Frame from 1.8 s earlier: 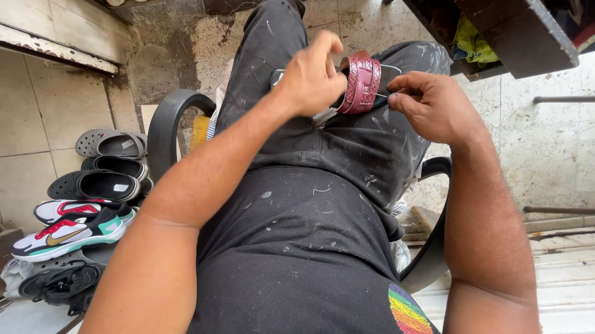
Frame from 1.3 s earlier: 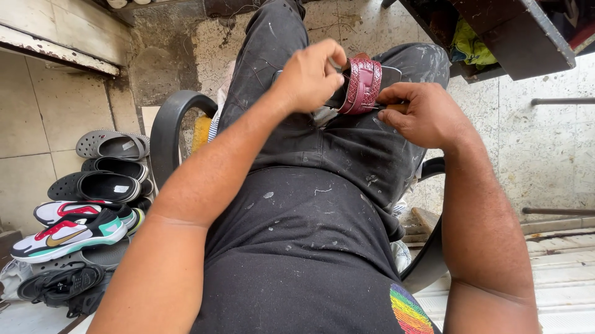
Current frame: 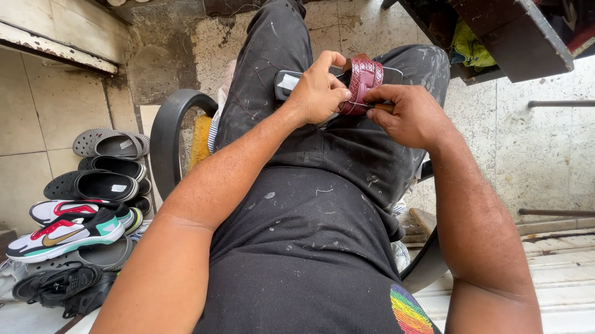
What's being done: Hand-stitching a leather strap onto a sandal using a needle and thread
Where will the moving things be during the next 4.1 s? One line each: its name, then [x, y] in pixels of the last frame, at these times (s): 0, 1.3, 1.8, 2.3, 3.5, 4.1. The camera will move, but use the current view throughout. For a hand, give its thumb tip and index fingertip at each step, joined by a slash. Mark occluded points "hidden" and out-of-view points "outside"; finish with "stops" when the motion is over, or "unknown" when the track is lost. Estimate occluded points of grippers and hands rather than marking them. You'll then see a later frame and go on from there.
wooden-handled stitching awl: [379, 107] [375, 107] [368, 105] hidden [357, 106] hidden
left hand: [346, 95]/[345, 68] [346, 95]/[343, 71] [341, 92]/[344, 72] [342, 99]/[347, 69] [327, 103]/[336, 106] [337, 104]/[344, 108]
right hand: [374, 114]/[364, 105] [372, 113]/[362, 104] [367, 112]/[359, 100] [358, 111]/[356, 107] [356, 111]/[350, 100] [357, 113]/[351, 103]

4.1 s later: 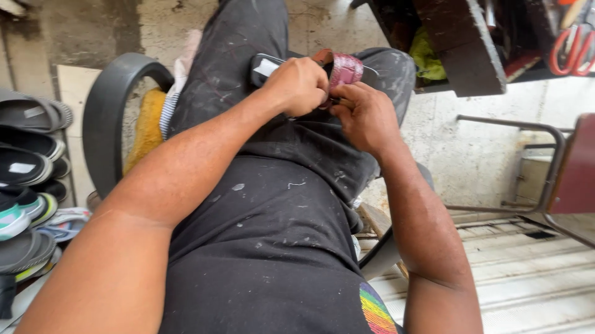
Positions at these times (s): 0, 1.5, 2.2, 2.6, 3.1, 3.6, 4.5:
black sandal with maroon strap: [331, 74] [329, 79] [324, 78] [324, 80] [324, 79] [322, 83] [318, 83]
wooden-handled stitching awl: hidden [342, 107] [358, 112] [356, 111] [356, 111] [358, 116] [399, 116]
left hand: [317, 97]/[323, 101] [323, 96]/[324, 100] [314, 88]/[310, 93] [308, 82]/[309, 78] [316, 84]/[314, 60] [299, 71]/[323, 69] [278, 69]/[290, 89]
right hand: [335, 109]/[331, 98] [333, 112]/[330, 100] [362, 121]/[354, 104] [356, 121]/[351, 102] [356, 123]/[349, 102] [361, 124]/[353, 107] [402, 126]/[396, 109]

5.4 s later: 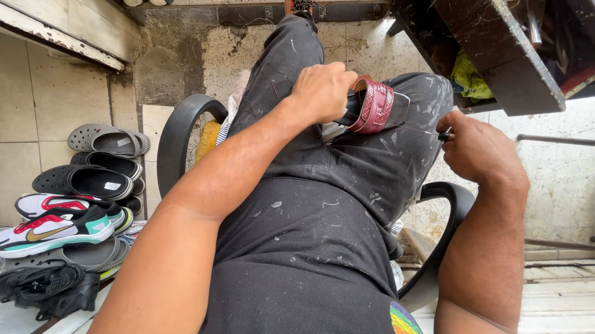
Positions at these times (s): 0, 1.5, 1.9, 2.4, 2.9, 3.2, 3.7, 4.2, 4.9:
wooden-handled stitching awl: [445, 137] hidden [411, 131] [411, 131] [411, 131] [411, 131] [411, 131] hidden hidden
left hand: [337, 87]/[340, 91] [322, 105]/[333, 83] [341, 105]/[345, 90] [341, 90]/[330, 102] [335, 98]/[337, 103] [324, 110]/[339, 89] [341, 90]/[337, 98] [316, 81]/[310, 88] [256, 71]/[240, 50]
right hand: [450, 146]/[442, 130] [353, 88]/[361, 78] [409, 29]/[427, 12] [385, 47]/[372, 44] [344, 113]/[343, 108] [377, 45]/[383, 46] [387, 52]/[379, 39] [452, 135]/[440, 123] [435, 126]/[431, 110]

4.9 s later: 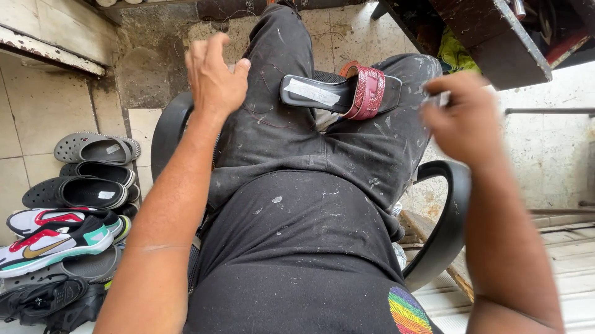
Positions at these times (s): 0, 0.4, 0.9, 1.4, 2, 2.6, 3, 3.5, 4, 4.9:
black sandal with maroon strap: [341, 93] [351, 94] [349, 96] [354, 94] [348, 95] [353, 94] [354, 93] [344, 94] [353, 91] [375, 94]
wooden-handled stitching awl: hidden hidden [388, 115] [402, 116] [383, 119] [395, 120] [401, 117] [385, 116] [416, 92] [441, 98]
thin dark red thread: [263, 100] [260, 92] [268, 84] [270, 79] [268, 86] [270, 86] hidden hidden hidden hidden
left hand: [245, 63]/[227, 43] [337, 116]/[346, 99] [345, 110]/[331, 112] [343, 110]/[332, 114] [337, 91]/[321, 100] [345, 81]/[338, 96] [340, 78]/[331, 93] [334, 77]/[319, 88] [329, 70]/[322, 86] [383, 99]/[386, 86]
right hand: [430, 105]/[426, 88] [369, 115]/[373, 116] [377, 98]/[380, 103] [395, 88]/[397, 95] [369, 97]/[372, 102] [380, 100]/[383, 105] [386, 97]/[388, 100] [371, 99]/[374, 103] [400, 92]/[403, 85] [432, 108]/[439, 96]

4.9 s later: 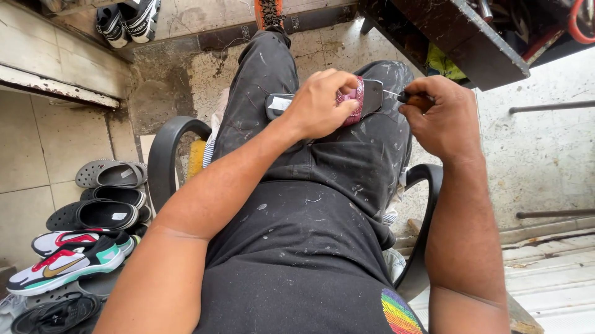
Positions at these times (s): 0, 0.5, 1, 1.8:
black sandal with maroon strap: [346, 99] [333, 106] stops
wooden-handled stitching awl: [407, 97] [412, 99] [407, 105] [398, 110]
left hand: [354, 104]/[356, 91] [383, 69]/[381, 79] outside/[421, 14] [355, 64]/[360, 38]
right hand: [403, 109]/[406, 96] [406, 107]/[414, 96] [422, 113]/[414, 104] [403, 117]/[395, 105]

